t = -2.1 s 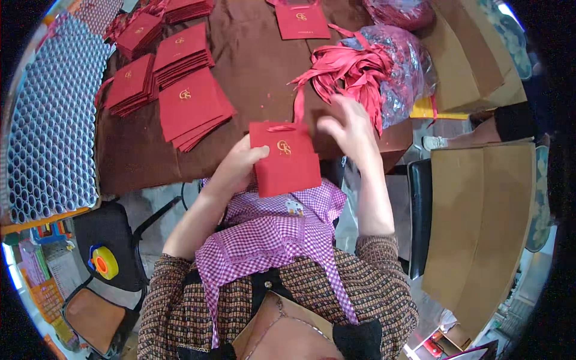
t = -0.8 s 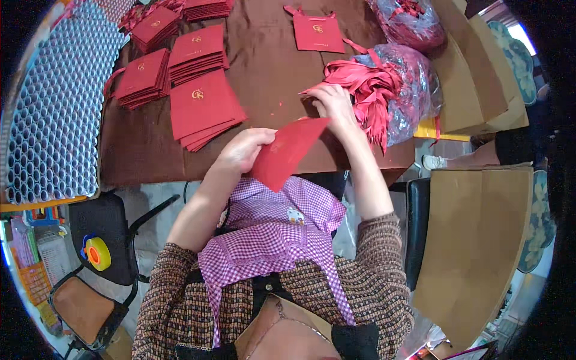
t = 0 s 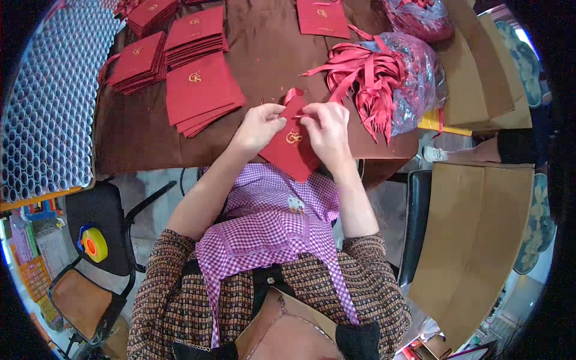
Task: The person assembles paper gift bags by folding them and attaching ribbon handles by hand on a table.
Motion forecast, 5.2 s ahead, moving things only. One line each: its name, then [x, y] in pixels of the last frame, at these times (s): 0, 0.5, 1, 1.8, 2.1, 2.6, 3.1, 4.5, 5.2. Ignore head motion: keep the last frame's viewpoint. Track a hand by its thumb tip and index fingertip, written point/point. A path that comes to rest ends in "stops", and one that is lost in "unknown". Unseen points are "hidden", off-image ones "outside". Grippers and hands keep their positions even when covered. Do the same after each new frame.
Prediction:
red paper gift bag with gold logo: [293, 144] [291, 146] [292, 150] [290, 152] [289, 154] [296, 156] [296, 156] [301, 173] [305, 173]
red satin ribbon handle: [340, 92] [341, 95] [343, 99] [343, 102] [343, 103] [342, 98] [305, 134] [307, 148] [295, 131]
left hand: [285, 120]/[288, 112] [287, 123]/[286, 112] [287, 126]/[289, 109] [285, 126]/[287, 111] [285, 125]/[286, 109] [285, 127]/[297, 122] [288, 127]/[290, 125] [291, 143]/[294, 139] [267, 116]/[273, 114]
right hand: [306, 119]/[308, 113] [302, 120]/[306, 117] [302, 124]/[307, 121] [300, 126]/[304, 124] [296, 122]/[299, 116] [306, 121]/[305, 116] [304, 126]/[303, 120] [308, 138]/[305, 133] [323, 142]/[321, 138]

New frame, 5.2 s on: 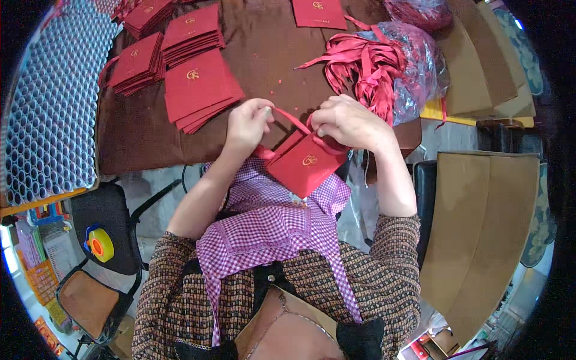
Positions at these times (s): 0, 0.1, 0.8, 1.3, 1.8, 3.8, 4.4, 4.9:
red paper gift bag with gold logo: [307, 165] [308, 163] [301, 141] [296, 140] [302, 120] [307, 103] [296, 139] [292, 155]
red satin ribbon handle: [295, 123] [294, 119] [320, 123] [309, 117] [303, 94] [286, 95] [286, 100] [281, 115]
left hand: [268, 110]/[273, 107] [260, 106]/[264, 101] [275, 135]/[268, 129] [271, 134]/[265, 131] [277, 124]/[277, 113] [283, 121]/[286, 120] [281, 128]/[288, 125] [282, 143]/[285, 140]
right hand: [324, 133]/[322, 129] [326, 130]/[325, 126] [357, 92]/[358, 89] [350, 101]/[355, 104] [319, 118]/[317, 113] [290, 125]/[287, 121] [298, 125]/[289, 115] [296, 141]/[296, 139]

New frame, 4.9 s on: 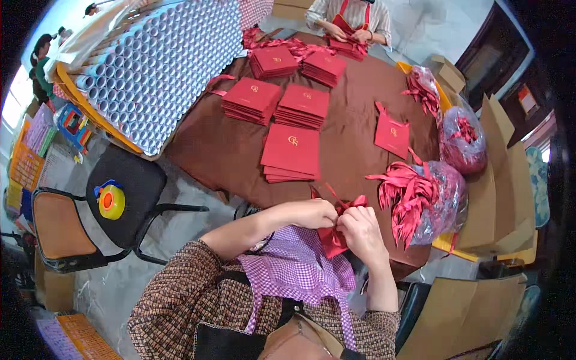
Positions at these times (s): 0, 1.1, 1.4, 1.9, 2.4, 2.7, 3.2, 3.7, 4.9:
red paper gift bag with gold logo: [334, 237] [337, 251] [335, 255] [348, 238] [339, 243] [339, 248] [341, 247] [343, 234] [390, 135]
red satin ribbon handle: [340, 205] [340, 244] [338, 237] [359, 222] [351, 232] [351, 246] [355, 236] [358, 213] [395, 122]
left hand: [330, 225]/[331, 224] [333, 232]/[332, 230] [329, 206]/[326, 207] [321, 202]/[324, 197] [329, 235]/[333, 232] [328, 240]/[332, 237] [328, 231]/[336, 230] [330, 214]/[338, 215] [306, 193]/[312, 194]
right hand: [343, 228]/[345, 226] [345, 243]/[347, 243] [348, 256]/[345, 254] [359, 231]/[358, 226] [350, 221]/[350, 221] [353, 213]/[356, 217] [366, 210]/[361, 215] [374, 214]/[378, 211] [378, 152]/[385, 138]

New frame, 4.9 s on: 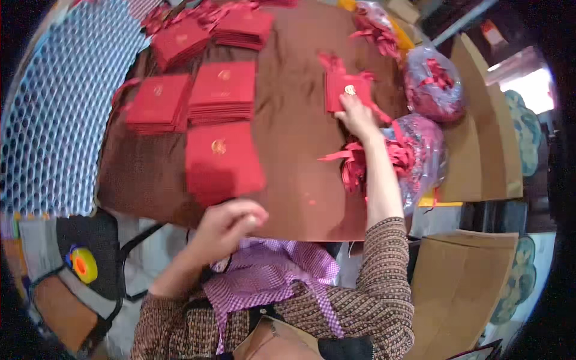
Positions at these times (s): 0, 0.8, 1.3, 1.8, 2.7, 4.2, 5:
red paper gift bag with gold logo: [222, 157] [230, 156] [260, 171] [306, 211] [301, 222] [297, 227] [302, 231]
red satin ribbon handle: [337, 156] [338, 157] [345, 176] [361, 200] [359, 207] [351, 206] [354, 199]
left hand: [252, 219]/[260, 216] [221, 150]/[216, 125] [243, 161]/[236, 151] [299, 205]/[302, 193] [300, 207]/[304, 193] [298, 207]/[301, 190] [301, 212]/[306, 205]
right hand: [337, 115]/[342, 95] [341, 162]/[340, 154] [341, 180]/[338, 172] [326, 211]/[329, 206] [317, 206]/[321, 209] [307, 204]/[312, 208] [320, 207]/[316, 200]

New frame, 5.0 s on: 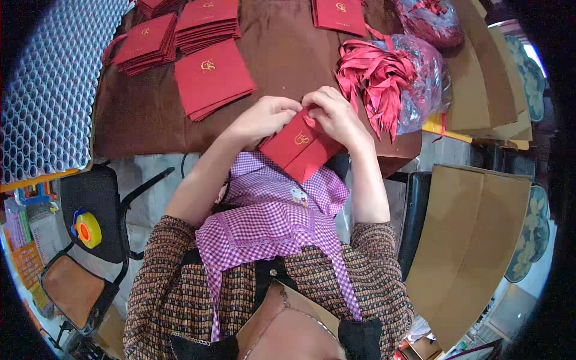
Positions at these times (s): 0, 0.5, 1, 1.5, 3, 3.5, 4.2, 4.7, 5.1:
red paper gift bag with gold logo: [301, 146] [297, 150] [304, 147] [305, 147] [301, 151] [300, 143] [301, 132] [304, 131] [307, 125]
red satin ribbon handle: [351, 101] [311, 133] [303, 116] [318, 123] [289, 104] [297, 99] [307, 101] [309, 104] [311, 105]
left hand: [296, 119]/[302, 115] [292, 115]/[294, 114] [270, 108]/[272, 91] [287, 136]/[287, 124] [274, 133]/[277, 126] [273, 126]/[279, 119] [279, 124]/[280, 115] [278, 127]/[278, 118] [281, 128]/[282, 120]
right hand: [315, 113]/[310, 103] [311, 121]/[308, 114] [320, 118]/[318, 111] [338, 83]/[339, 78] [300, 119]/[302, 118] [318, 107]/[318, 104] [294, 128]/[300, 129] [292, 132]/[298, 133] [293, 133]/[298, 136]

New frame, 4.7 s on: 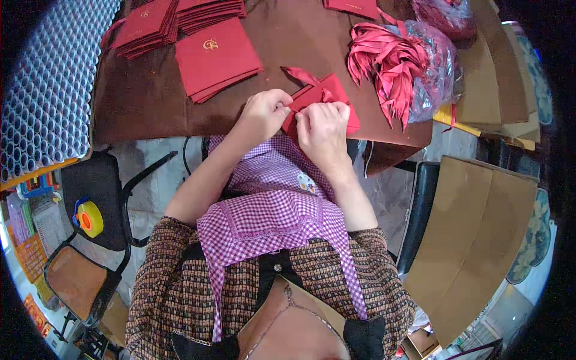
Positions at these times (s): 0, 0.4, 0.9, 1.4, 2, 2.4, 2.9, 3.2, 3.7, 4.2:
red paper gift bag with gold logo: [313, 115] [317, 109] [314, 112] [313, 110] [319, 108] [309, 140] [312, 145] [315, 146] [317, 145] [307, 144]
red satin ribbon handle: [319, 86] [321, 87] [318, 89] [319, 88] [322, 91] [307, 131] [307, 135] [309, 141] [313, 144] [315, 141]
left hand: [285, 109]/[286, 101] [289, 111]/[290, 102] [287, 112]/[287, 104] [286, 109]/[286, 100] [288, 113]/[291, 104] [289, 120]/[294, 113] [296, 131]/[300, 122] [297, 132]/[303, 128] [300, 132]/[304, 127] [291, 124]/[297, 116]
right hand: [301, 116]/[307, 117] [301, 116]/[307, 120] [305, 119]/[311, 119] [302, 116]/[309, 118] [301, 118]/[307, 114] [315, 122]/[313, 117] [315, 117]/[310, 112] [312, 127]/[305, 124] [309, 128]/[302, 127] [311, 117]/[307, 117]

